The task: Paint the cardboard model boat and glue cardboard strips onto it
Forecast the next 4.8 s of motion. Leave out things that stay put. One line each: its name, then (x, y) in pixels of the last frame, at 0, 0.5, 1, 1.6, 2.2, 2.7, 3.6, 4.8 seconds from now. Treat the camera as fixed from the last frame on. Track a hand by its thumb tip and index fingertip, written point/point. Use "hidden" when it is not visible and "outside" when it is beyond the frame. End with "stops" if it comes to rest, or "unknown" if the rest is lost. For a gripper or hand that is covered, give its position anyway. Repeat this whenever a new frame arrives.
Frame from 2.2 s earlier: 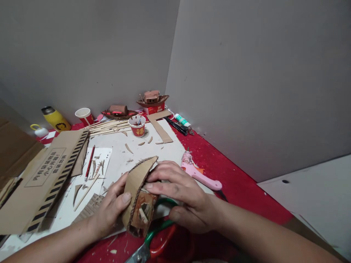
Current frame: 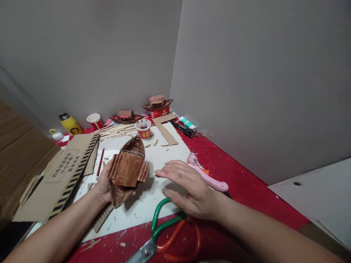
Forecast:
brown cardboard model boat: (128, 171) (128, 171) (132, 171) (140, 182) (135, 171) (136, 174) stops
pink hot glue gun: (205, 176) (205, 176) (205, 176) (205, 176) (205, 176) (196, 175) (169, 183) (176, 186)
left hand: (119, 157)/(135, 164) (120, 157)/(129, 160) (124, 166)/(132, 164) (137, 182)/(148, 168) (133, 169)/(138, 159) (135, 175)/(140, 162) (137, 175)/(138, 163) (140, 176)/(139, 163)
right hand: (165, 193)/(155, 176) (165, 243)/(161, 223) (160, 201)/(168, 200) (164, 183)/(159, 182) (175, 219)/(173, 209) (203, 181)/(200, 171) (175, 198)/(168, 189) (173, 197)/(179, 198)

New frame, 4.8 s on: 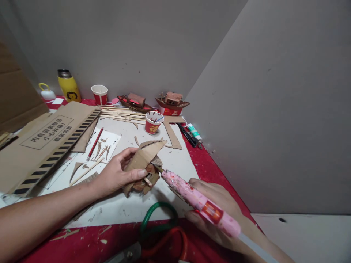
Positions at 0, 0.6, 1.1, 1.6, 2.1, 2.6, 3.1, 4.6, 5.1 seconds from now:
brown cardboard model boat: (144, 169) (143, 169) (142, 169) (139, 170) (144, 180) (149, 194) (149, 194) (152, 195) (155, 194)
pink hot glue gun: (196, 198) (201, 201) (203, 203) (203, 195) (194, 184) (202, 187) stops
left hand: (148, 172)/(145, 156) (147, 172)/(145, 156) (144, 169)/(146, 155) (140, 162)/(147, 155) (145, 174)/(152, 161) (153, 190)/(160, 173) (153, 188)/(160, 171) (152, 182)/(162, 177) (152, 174)/(163, 179)
right hand: (186, 208)/(186, 208) (189, 213)/(177, 194) (193, 217)/(193, 213) (192, 198)/(197, 201) (200, 195)/(196, 177) (181, 222)/(162, 183) (182, 232)/(163, 181) (159, 223)/(165, 179) (152, 212)/(175, 165)

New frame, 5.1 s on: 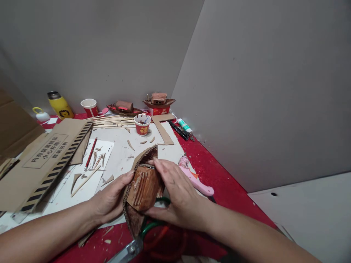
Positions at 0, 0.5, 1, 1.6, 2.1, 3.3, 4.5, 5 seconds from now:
brown cardboard model boat: (143, 190) (150, 184) (148, 194) (148, 193) (150, 191) (149, 191) (133, 183) (129, 180)
scissors with green and orange handles: (141, 241) (141, 241) (141, 241) (141, 241) hidden hidden (147, 232) (211, 198)
left hand: (138, 172)/(151, 175) (140, 214)/(135, 155) (142, 215)/(145, 163) (144, 214)/(147, 166) (143, 213)/(144, 162) (142, 209)/(142, 163) (130, 194)/(104, 138) (123, 190)/(97, 132)
right hand: (145, 207)/(154, 161) (154, 199)/(162, 157) (152, 210)/(153, 167) (153, 209)/(156, 171) (152, 209)/(157, 167) (152, 219)/(155, 165) (155, 239)/(155, 231) (215, 248)/(209, 216)

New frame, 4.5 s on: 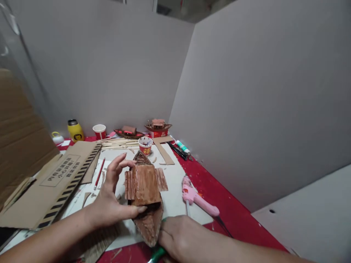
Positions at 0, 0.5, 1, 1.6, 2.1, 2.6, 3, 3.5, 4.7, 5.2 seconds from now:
brown cardboard model boat: (146, 194) (143, 190) (141, 189) (145, 202) (145, 203) (144, 204) (146, 205) (148, 206) (152, 208) (149, 210)
scissors with green and orange handles: (157, 255) (213, 210) (198, 192) (181, 172) (182, 173) (183, 174) (185, 176) (186, 177) (186, 180) (190, 180)
left hand: (142, 206)/(124, 156) (137, 202)/(121, 152) (136, 203)/(116, 152) (139, 233)/(116, 169) (139, 229)/(117, 171) (137, 237)/(115, 171) (138, 243)/(118, 166) (135, 248)/(117, 165) outside/(122, 163) (131, 255)/(123, 162)
right hand: (166, 261)/(165, 252) (218, 254)/(213, 230) unknown

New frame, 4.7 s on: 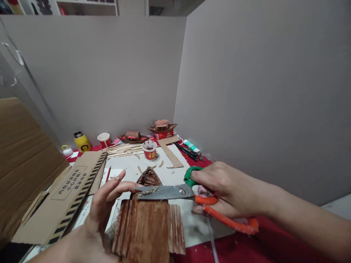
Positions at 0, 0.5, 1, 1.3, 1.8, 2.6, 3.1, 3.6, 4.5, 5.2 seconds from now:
brown cardboard model boat: (150, 229) (149, 229) (143, 217) (133, 192) (131, 189) (146, 208) (138, 223) (133, 224) (135, 228) (142, 226)
scissors with green and orange handles: (190, 191) (194, 191) (221, 177) (204, 224) (184, 232) (204, 172) (212, 182) (206, 189) (210, 191) (203, 195)
left hand: outside/(116, 180) outside/(117, 178) (139, 243)/(105, 181) (131, 204)/(96, 164) (137, 210)/(84, 180) (136, 226)/(118, 195) outside/(94, 181) outside/(79, 186) outside/(84, 184) (128, 248)/(115, 195)
right hand: (191, 208)/(208, 196) (197, 204)/(215, 197) (213, 189)/(228, 187) (213, 232)/(229, 233) (199, 257)/(195, 247) (208, 189)/(211, 175) (209, 199)/(222, 187) (206, 213)/(219, 195) (215, 211)/(229, 199) (205, 216)/(217, 194)

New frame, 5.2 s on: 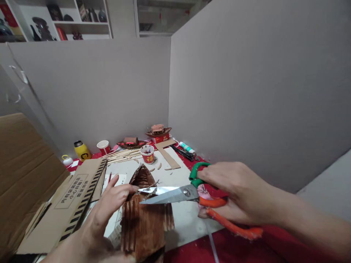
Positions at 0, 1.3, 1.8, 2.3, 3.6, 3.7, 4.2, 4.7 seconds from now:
brown cardboard model boat: (145, 223) hidden (129, 201) (154, 214) (163, 219) (163, 220) (163, 212) (163, 218)
scissors with green and orange handles: (194, 194) (212, 176) (172, 240) outside stops
right hand: (197, 211)/(206, 193) (208, 190)/(223, 189) (187, 245)/(189, 239) (191, 251)/(183, 222) (170, 237)/(158, 191) (170, 237)/(157, 192) (170, 229)/(162, 186) (170, 234)/(161, 189)

